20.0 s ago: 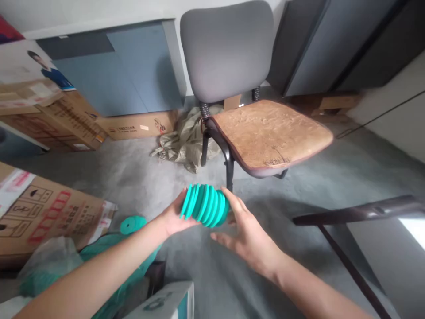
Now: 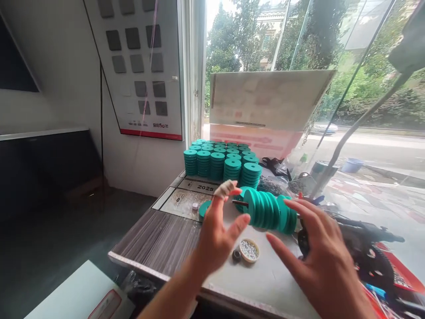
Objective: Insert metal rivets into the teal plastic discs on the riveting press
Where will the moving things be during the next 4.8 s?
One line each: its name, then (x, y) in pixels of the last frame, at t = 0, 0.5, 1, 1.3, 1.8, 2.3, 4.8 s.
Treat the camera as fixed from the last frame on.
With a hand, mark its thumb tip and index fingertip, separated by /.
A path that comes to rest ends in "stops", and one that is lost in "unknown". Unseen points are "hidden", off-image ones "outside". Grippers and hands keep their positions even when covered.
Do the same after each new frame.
stack of empty teal discs: (269, 212) (265, 208) (271, 210) (268, 209) (192, 203) (176, 215) (177, 221)
left hand: (250, 221)/(238, 189) (249, 178)/(240, 165) (237, 221)/(230, 198) (255, 238)/(243, 203) (203, 221)/(175, 196) (179, 222)/(156, 206) unknown
right hand: (276, 232)/(288, 202) (251, 216)/(263, 194) (285, 233)/(305, 203) (279, 242)/(291, 212) (198, 237)/(204, 202) (214, 209)/(219, 198) unknown

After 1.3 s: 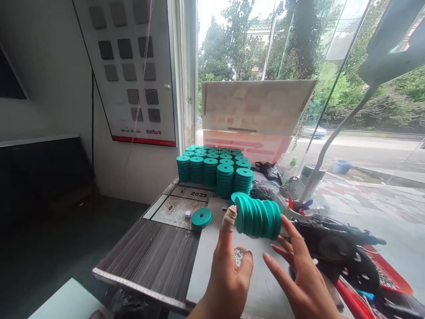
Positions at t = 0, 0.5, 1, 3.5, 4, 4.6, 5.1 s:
stack of empty teal discs: (257, 217) (182, 213) (166, 225) stops
left hand: (245, 248)/(233, 211) (192, 231)/(164, 206) (169, 233)/(146, 216) unknown
right hand: (268, 251)/(280, 219) (186, 249)/(193, 212) (206, 217)/(212, 206) unknown

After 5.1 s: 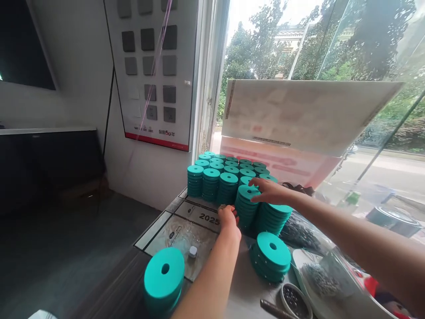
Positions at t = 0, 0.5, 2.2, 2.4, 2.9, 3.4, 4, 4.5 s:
stack of teal discs with purple thread: (248, 198) (247, 199) (253, 183) (259, 178) (210, 274) (231, 295) (243, 280) (259, 287)
left hand: (228, 202)/(231, 204) (232, 206)/(232, 206) (237, 183)/(226, 181) (251, 184)/(226, 169) unknown
right hand: (255, 199)/(249, 187) (241, 202)/(250, 191) (255, 170)/(257, 178) (274, 168)/(264, 172) unknown

